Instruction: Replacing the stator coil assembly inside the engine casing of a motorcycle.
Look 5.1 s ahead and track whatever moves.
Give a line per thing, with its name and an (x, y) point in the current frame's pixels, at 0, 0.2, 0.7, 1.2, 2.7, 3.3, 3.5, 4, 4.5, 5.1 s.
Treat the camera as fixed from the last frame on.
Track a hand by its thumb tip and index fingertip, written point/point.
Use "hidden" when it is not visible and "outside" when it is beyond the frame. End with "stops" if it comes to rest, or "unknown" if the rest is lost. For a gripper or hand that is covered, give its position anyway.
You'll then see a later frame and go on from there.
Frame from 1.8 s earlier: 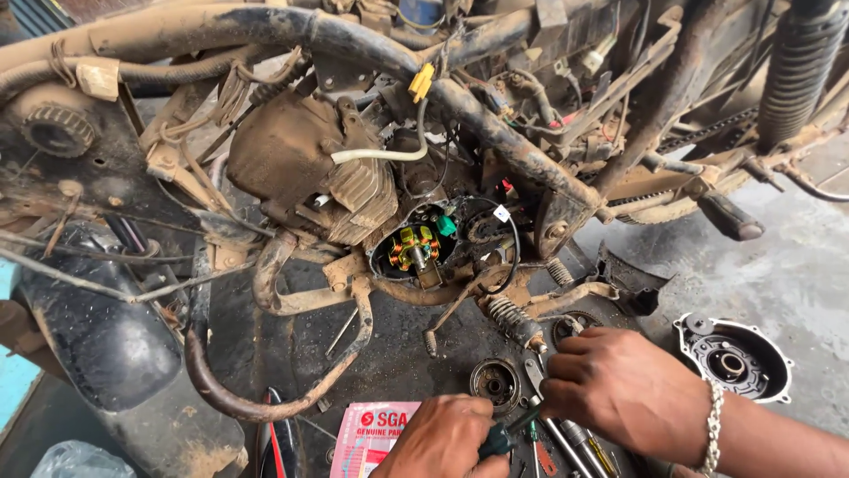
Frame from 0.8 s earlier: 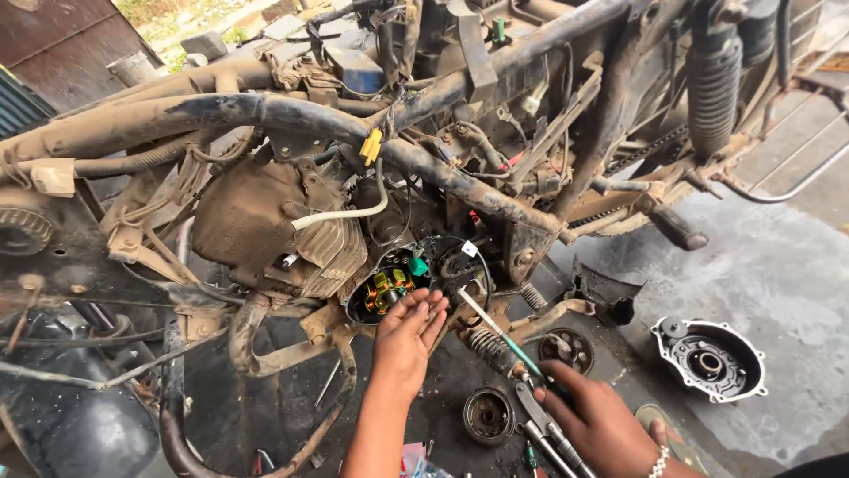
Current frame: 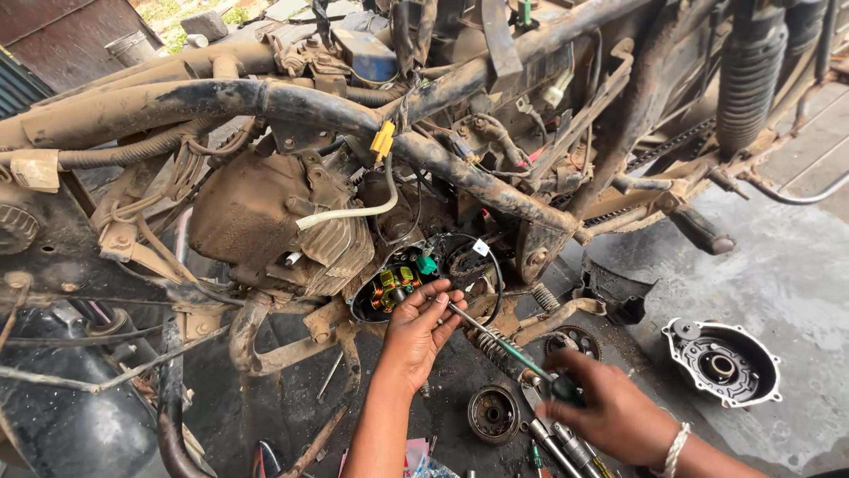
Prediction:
green-handled screwdriver: (520, 358) (510, 357) (487, 354) (478, 352) (459, 351) (452, 354) (454, 360) (458, 363) (466, 354) (466, 345)
left hand: (442, 298)/(447, 285) (443, 296)/(441, 286) (423, 283)/(424, 286) (423, 284)/(422, 278) (455, 321)/(462, 333) (448, 322)/(457, 329) (439, 323)/(462, 325) (443, 327)/(462, 336) (450, 323)/(471, 328) (464, 320)/(464, 332)
right hand: (545, 399)/(547, 367) (542, 420)/(538, 393) (509, 385)/(501, 378) (487, 374)/(489, 367) (475, 394)/(480, 392) (475, 396)/(474, 399) (484, 378)/(458, 407) (494, 365)/(462, 408) (503, 351)/(470, 393) (488, 365)/(484, 373)

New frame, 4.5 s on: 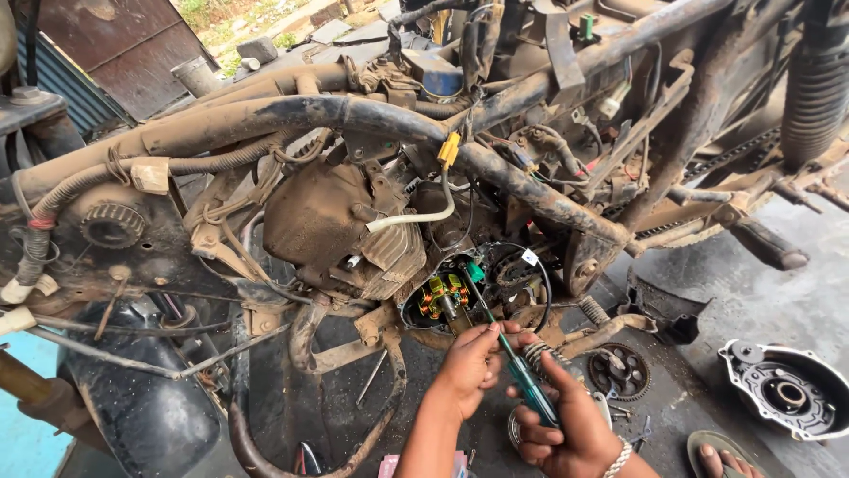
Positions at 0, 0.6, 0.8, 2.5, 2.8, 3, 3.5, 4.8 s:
green-handled screwdriver: (511, 355) (511, 347) (510, 346) (496, 356) (485, 363) hidden hidden hidden
long yellow-shafted screwdriver: hidden hidden hidden hidden hidden hidden (480, 390) (503, 395)
left hand: (496, 324)/(515, 331) (508, 323)/(508, 335) (506, 310)/(509, 330) unknown
right hand: (548, 353)/(515, 392) (534, 365)/(528, 374) (522, 383)/(533, 359) (501, 366)/(503, 386) (486, 380)/(482, 407) (493, 468)/(505, 430) (519, 451)/(514, 446) unknown

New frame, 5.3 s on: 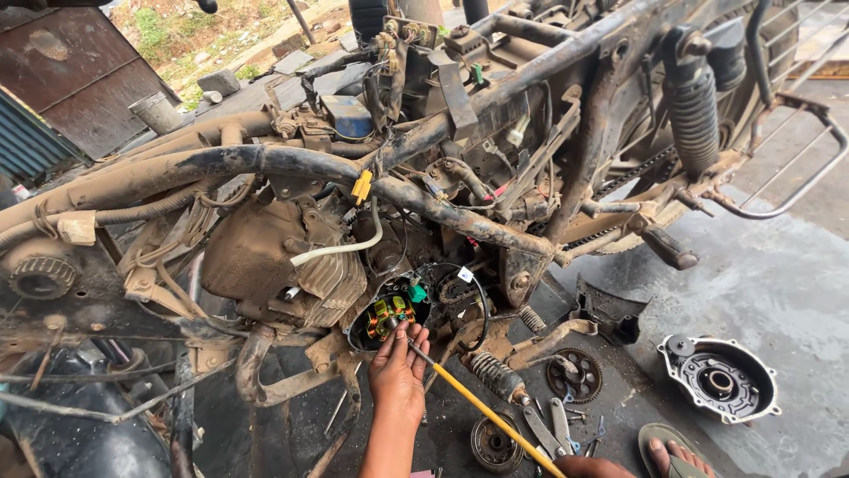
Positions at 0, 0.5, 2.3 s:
long yellow-shafted screwdriver: (483, 406) (500, 398) (523, 358)
left hand: (402, 334)/(407, 323) (421, 318)/(426, 317) (447, 298)/(437, 287)

